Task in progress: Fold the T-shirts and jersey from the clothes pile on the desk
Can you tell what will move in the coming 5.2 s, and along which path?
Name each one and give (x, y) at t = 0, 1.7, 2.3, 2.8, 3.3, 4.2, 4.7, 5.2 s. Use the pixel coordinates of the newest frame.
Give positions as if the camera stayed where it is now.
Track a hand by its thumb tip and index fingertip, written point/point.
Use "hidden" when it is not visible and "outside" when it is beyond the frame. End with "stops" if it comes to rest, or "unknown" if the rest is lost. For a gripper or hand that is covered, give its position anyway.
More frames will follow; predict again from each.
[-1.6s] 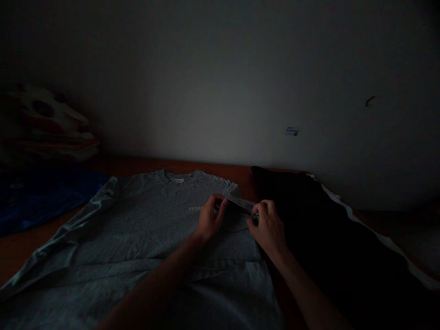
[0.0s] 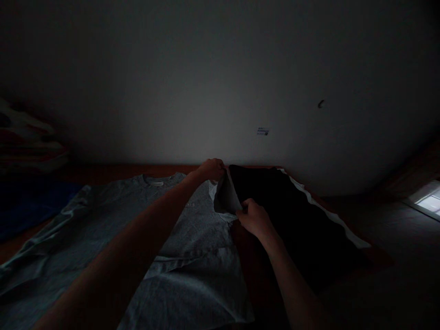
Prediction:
grey T-shirt: (127, 247) (128, 239) (139, 227) (135, 231) (131, 244) (112, 255) (107, 255) (108, 250)
right hand: (239, 211)/(240, 208) (228, 232)/(223, 223) (230, 234)/(219, 227) (225, 239)/(218, 229) (231, 232)/(221, 229) (214, 236)/(215, 244) (198, 215)/(204, 204) (193, 193)/(198, 185)

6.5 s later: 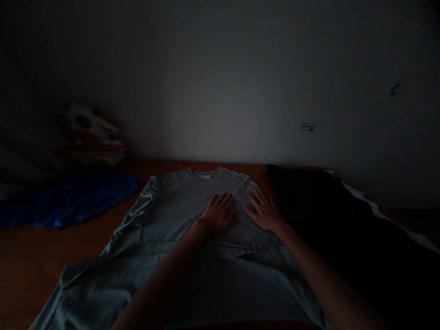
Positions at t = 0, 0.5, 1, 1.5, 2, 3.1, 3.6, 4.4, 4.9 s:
grey T-shirt: (192, 240) (192, 240) (192, 240) (192, 240) (188, 242) (185, 241) (172, 246) (157, 254) (163, 248)
left hand: (236, 213)/(235, 200) (209, 208)/(209, 197) (205, 210)/(206, 200) (195, 202)/(198, 194) (167, 197)/(159, 195) (174, 195)/(173, 202) (169, 190)/(170, 200) (161, 183)/(172, 195) (161, 182)/(173, 195)
right hand: (244, 208)/(248, 194) (250, 206)/(254, 196) (246, 183)/(251, 178) (231, 189)/(237, 183) (219, 193)/(220, 194) (214, 202)/(213, 202) (176, 197)/(178, 200) (169, 206)/(176, 207) (171, 208)/(173, 215)

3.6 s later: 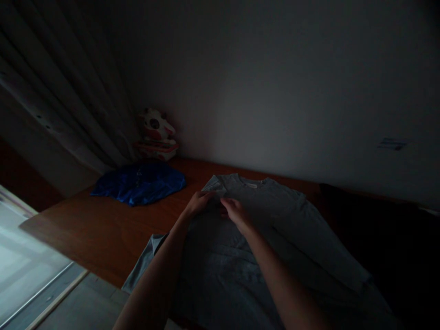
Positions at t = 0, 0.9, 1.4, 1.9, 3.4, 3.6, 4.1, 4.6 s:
grey T-shirt: (235, 254) (232, 258) (231, 256) (234, 257) (236, 254) (238, 253) (242, 247) (241, 249)
left hand: (214, 191)/(212, 200) (208, 183)/(214, 195) (208, 182)/(215, 195) (212, 183)/(213, 193) (217, 198)/(223, 194) (219, 188)/(228, 185) (215, 177)/(218, 178) (220, 186)/(221, 180)
right hand: (219, 198)/(221, 202) (214, 207)/(219, 209) (215, 209)/(216, 216) (219, 208)/(222, 219) (239, 208)/(238, 205) (238, 209)/(237, 207) (239, 205)/(237, 202) (240, 206)/(240, 203)

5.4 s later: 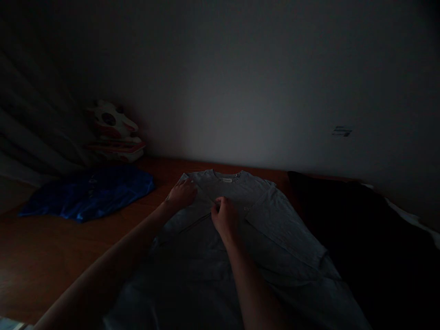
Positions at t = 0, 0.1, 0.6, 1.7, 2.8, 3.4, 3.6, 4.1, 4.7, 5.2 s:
grey T-shirt: (217, 247) (216, 248) (215, 250) (220, 249) (220, 249) (220, 249) (220, 249) (226, 251) stops
left hand: (195, 190)/(196, 186) (198, 197)/(197, 191) (199, 207)/(199, 194) (200, 216)/(194, 196) (198, 210)/(194, 196) (160, 253)/(168, 234) (151, 262)/(159, 244) (156, 282)/(165, 259) (142, 281)/(160, 278) (105, 266)/(119, 262)
right hand: (216, 205)/(216, 200) (215, 204)/(216, 200) (215, 206)/(215, 202) (218, 193)/(219, 194) (249, 217)/(259, 202) (292, 253)/(288, 232) (302, 266)/(294, 257) (310, 291)/(300, 278) (321, 310)/(312, 311) (346, 316)/(340, 314)

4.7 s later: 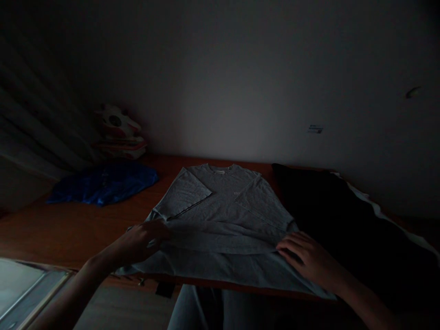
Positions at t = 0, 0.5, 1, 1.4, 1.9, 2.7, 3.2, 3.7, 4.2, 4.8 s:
left hand: (157, 240)/(169, 240) (128, 232)/(137, 231) unknown
right hand: (281, 250)/(277, 252) (299, 253)/(295, 254) (280, 239)/(276, 236) (285, 244)/(281, 245) (282, 251)/(283, 251) (294, 253)/(286, 257) (277, 261)/(277, 260) (254, 258)/(243, 255) (268, 254)/(252, 249) (252, 232)/(250, 235)

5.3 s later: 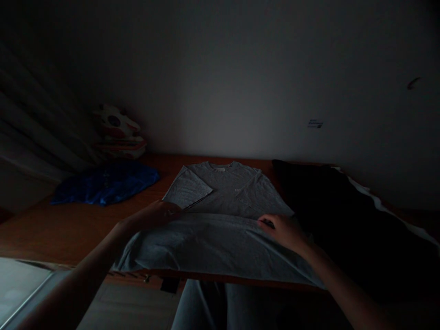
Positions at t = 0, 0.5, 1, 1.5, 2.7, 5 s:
grey T-shirt: (219, 223) (219, 224) (218, 224) (220, 217) (221, 222) (220, 202)
right hand: (258, 223)/(256, 227) (284, 234)/(286, 237) (298, 222)/(298, 230) (285, 212)/(282, 209) (316, 268)/(319, 273) (266, 173)/(267, 170)

